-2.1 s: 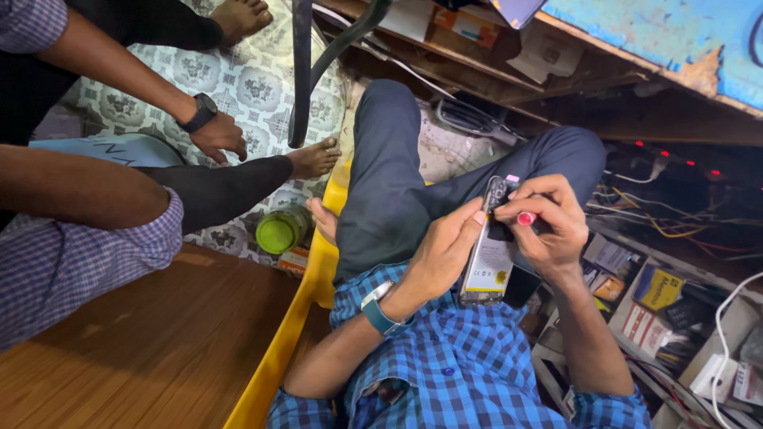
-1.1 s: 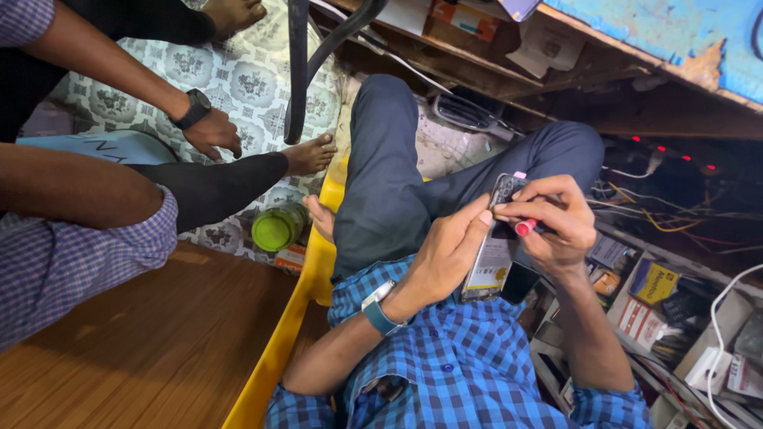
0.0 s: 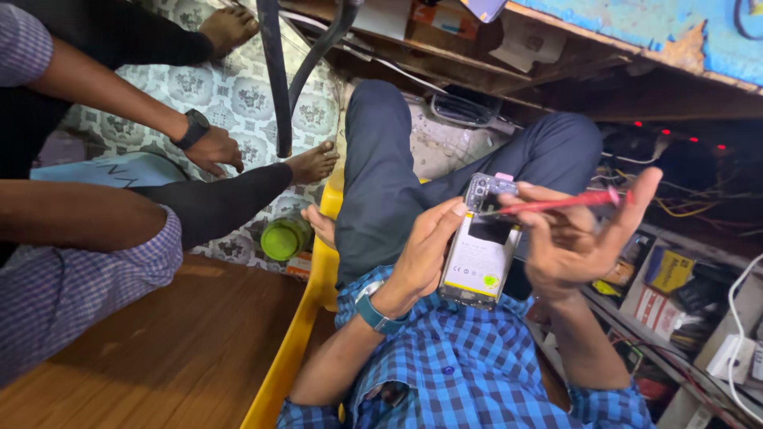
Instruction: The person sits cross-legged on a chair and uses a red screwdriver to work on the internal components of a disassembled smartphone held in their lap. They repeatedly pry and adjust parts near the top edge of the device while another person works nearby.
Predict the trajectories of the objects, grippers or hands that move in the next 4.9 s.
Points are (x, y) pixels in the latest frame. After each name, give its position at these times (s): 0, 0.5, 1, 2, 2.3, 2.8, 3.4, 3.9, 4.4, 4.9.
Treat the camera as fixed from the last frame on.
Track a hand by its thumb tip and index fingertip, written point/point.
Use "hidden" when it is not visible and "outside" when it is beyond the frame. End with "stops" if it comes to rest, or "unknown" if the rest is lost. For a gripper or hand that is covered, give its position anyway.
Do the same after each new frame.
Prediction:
disassembled smartphone: (482, 242) (483, 241) (482, 244) (483, 258) (481, 253) (480, 248) (460, 232) (471, 236) (474, 237) (477, 239)
red screwdriver: (551, 204) (535, 208) (510, 218) (476, 205) (482, 206) (515, 189) (602, 10) (530, 162) (502, 198) (514, 186)
left hand: (460, 207)/(486, 205) (462, 207)/(487, 208) (461, 209)/(486, 203) (475, 241)/(485, 208) (471, 223)/(485, 207) (474, 226)/(485, 198) (456, 213)/(457, 192) (469, 201)/(475, 189) (475, 203)/(475, 199) (481, 205)/(469, 210)
right hand: (534, 213)/(642, 183) (509, 208)/(587, 190) (490, 221)/(545, 223) (473, 222)/(493, 184) (469, 222)/(495, 182) (496, 199)/(517, 178) (595, 31)/(608, 23) (522, 162)/(521, 155) (496, 197)/(496, 185) (498, 194)/(499, 180)

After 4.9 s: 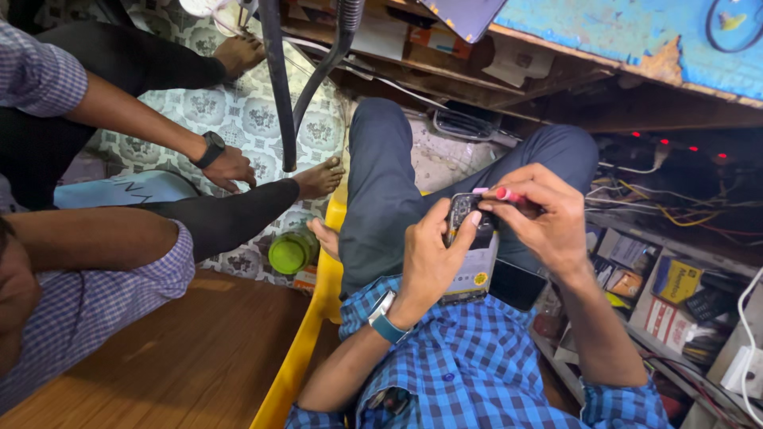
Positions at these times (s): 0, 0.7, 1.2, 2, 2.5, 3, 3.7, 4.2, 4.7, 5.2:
red screwdriver: (507, 195) (539, 184) (539, 189) (533, 196) (539, 209) (534, 201) (538, 191) (534, 202) (527, 205) (523, 210)
left hand: (476, 215)/(464, 219) (474, 214)/(476, 201) (476, 214)/(475, 204) (474, 216)/(476, 207) (466, 209)/(471, 205) (463, 212)/(468, 210) (465, 211)/(467, 211) (468, 206)/(470, 200) (461, 207)/(469, 205) (469, 218)/(468, 209)
right hand: (492, 203)/(492, 190) (520, 191)/(593, 168) (521, 193)/(591, 176) (517, 199)/(586, 186) (518, 205)/(594, 203) (517, 201)/(589, 190) (520, 194)/(590, 180) (516, 202)/(590, 194) (509, 204)/(578, 198) (502, 209)/(565, 210)

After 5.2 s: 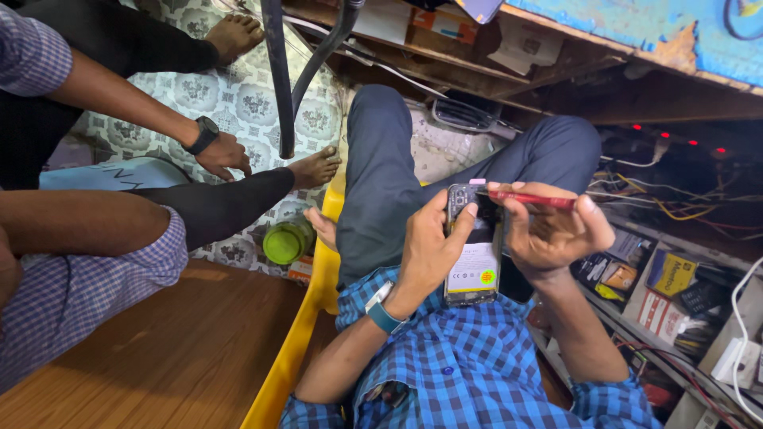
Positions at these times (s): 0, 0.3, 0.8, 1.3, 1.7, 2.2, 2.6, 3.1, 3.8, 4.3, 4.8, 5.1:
disassembled smartphone: (475, 244) (475, 248) (471, 255) (472, 261) (470, 265) (460, 256) (455, 251) (461, 228) (467, 224) (469, 221) (476, 217) (475, 237)
red screwdriver: (531, 199) (499, 187) (496, 180) (496, 187) (494, 190) outside outside outside (526, 215) (522, 234) (546, 215) (543, 193)
left hand: (474, 207)/(473, 197) (477, 215)/(473, 201) (483, 216)/(483, 203) (485, 219)/(487, 202) (484, 225)/(484, 210) (468, 219)/(469, 196) (456, 216)/(454, 191) (462, 201)/(457, 172) (479, 200)/(460, 171) (486, 208)/(464, 198) (491, 217)/(470, 214) (488, 217)/(469, 195)
right hand: (509, 198)/(576, 200) (482, 193)/(529, 182) (482, 197)/(516, 158) (481, 201)/(511, 168) (480, 208)/(514, 173) outside outside (650, 5)/outside (498, 199)/(501, 198) (503, 204)/(506, 200) (506, 209)/(510, 203) (503, 212)/(506, 197)

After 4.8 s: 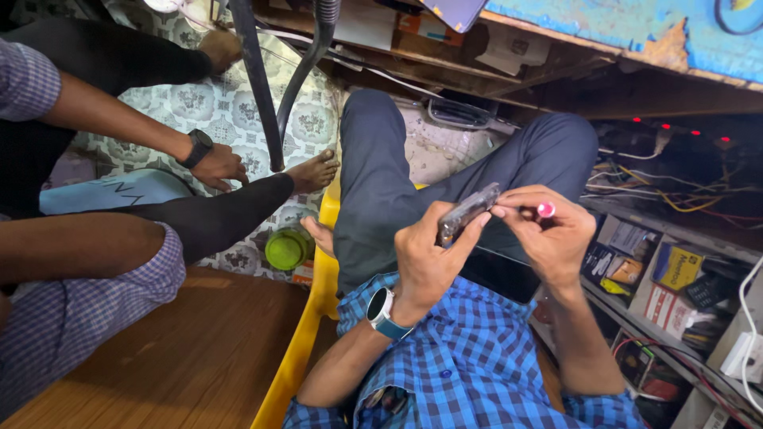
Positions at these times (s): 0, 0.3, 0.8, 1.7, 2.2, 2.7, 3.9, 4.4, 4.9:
disassembled smartphone: (469, 216) (469, 235) (469, 233) (466, 229) (468, 228) (467, 231) stops
red screwdriver: (540, 211) (537, 189) (541, 166) (547, 195) (534, 208) (524, 199) (517, 202) (512, 208) (525, 210)
left hand: (484, 215)/(463, 213) (481, 215)/(462, 194) (471, 208)/(459, 178) (470, 204)/(455, 173) (476, 210)/(461, 176) (473, 212)/(461, 182) (474, 214)/(464, 183) (474, 218)/(460, 177) (475, 219)/(466, 186)
right hand: (500, 207)/(504, 201) (499, 210)/(501, 195) (517, 190)/(528, 164) (527, 197)/(609, 190) (512, 203)/(545, 194) (496, 200)/(555, 202) (494, 205)/(548, 193) (497, 208)/(534, 199) (503, 208)/(529, 197)

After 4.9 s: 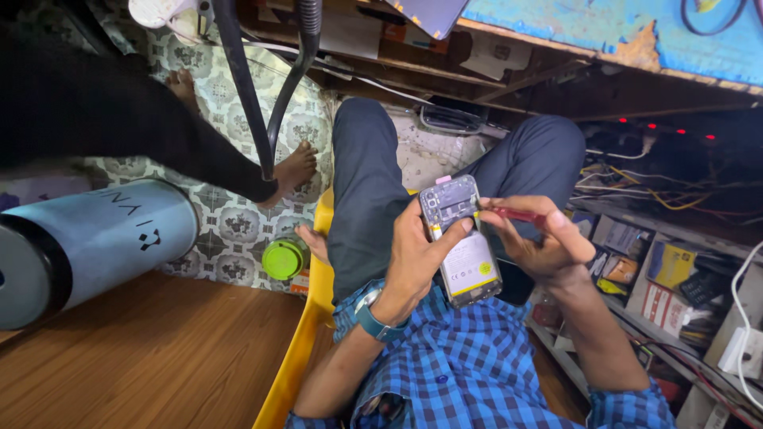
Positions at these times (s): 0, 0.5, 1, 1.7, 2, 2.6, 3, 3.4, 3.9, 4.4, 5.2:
disassembled smartphone: (461, 242) (458, 231) (461, 237) (459, 249) (467, 243) (459, 238) (458, 239) (463, 234) (446, 240) (447, 240) (461, 248)
red screwdriver: (516, 214) (584, 200) (521, 202) (522, 202) (527, 189) (517, 191) (519, 194) (518, 192) (539, 175) (560, 196) (533, 194)
left hand: (467, 224)/(459, 193) (457, 212)/(453, 182) (459, 204)/(465, 186) (458, 204)/(470, 192) (458, 211)/(469, 194) (446, 204)/(461, 193) (446, 203)/(463, 194) (454, 208)/(464, 190) (414, 198)/(458, 172) (402, 191)/(471, 180) (423, 195)/(470, 172)
right hand: (494, 213)/(520, 201) (543, 206)/(561, 175) (485, 207)/(487, 201) (499, 202)/(491, 209) (499, 194)/(492, 199) (493, 199)/(486, 204) (497, 199)/(486, 203) (492, 196)/(482, 193) (521, 195)/(522, 170) (538, 193)/(546, 175) (516, 197)/(587, 188)

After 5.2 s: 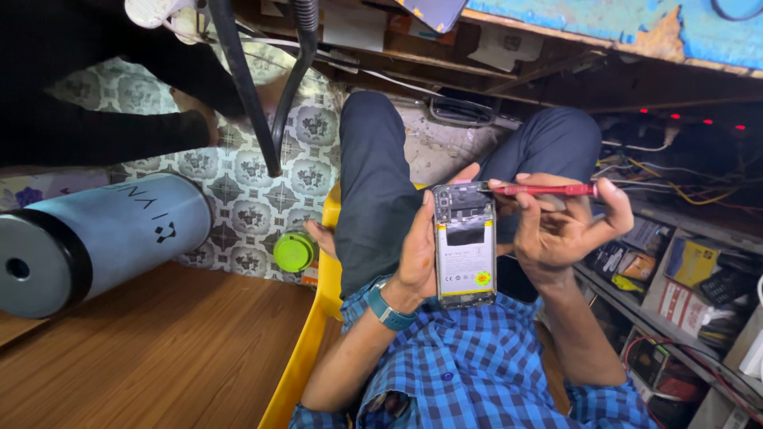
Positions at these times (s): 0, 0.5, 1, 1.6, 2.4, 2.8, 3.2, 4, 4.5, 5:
red screwdriver: (540, 189) (515, 215) (544, 164) (514, 188) (548, 162) (560, 175) (563, 185) (508, 200) (506, 206) (510, 193)
right hand: (522, 193)/(596, 183) (500, 207)/(552, 227) (545, 187)/(539, 156) (504, 203)/(502, 193) (530, 181)/(534, 157) (537, 181)/(543, 163) (544, 188)/(629, 175) (497, 200)/(534, 201) (509, 207)/(537, 197) (513, 200)/(543, 189)

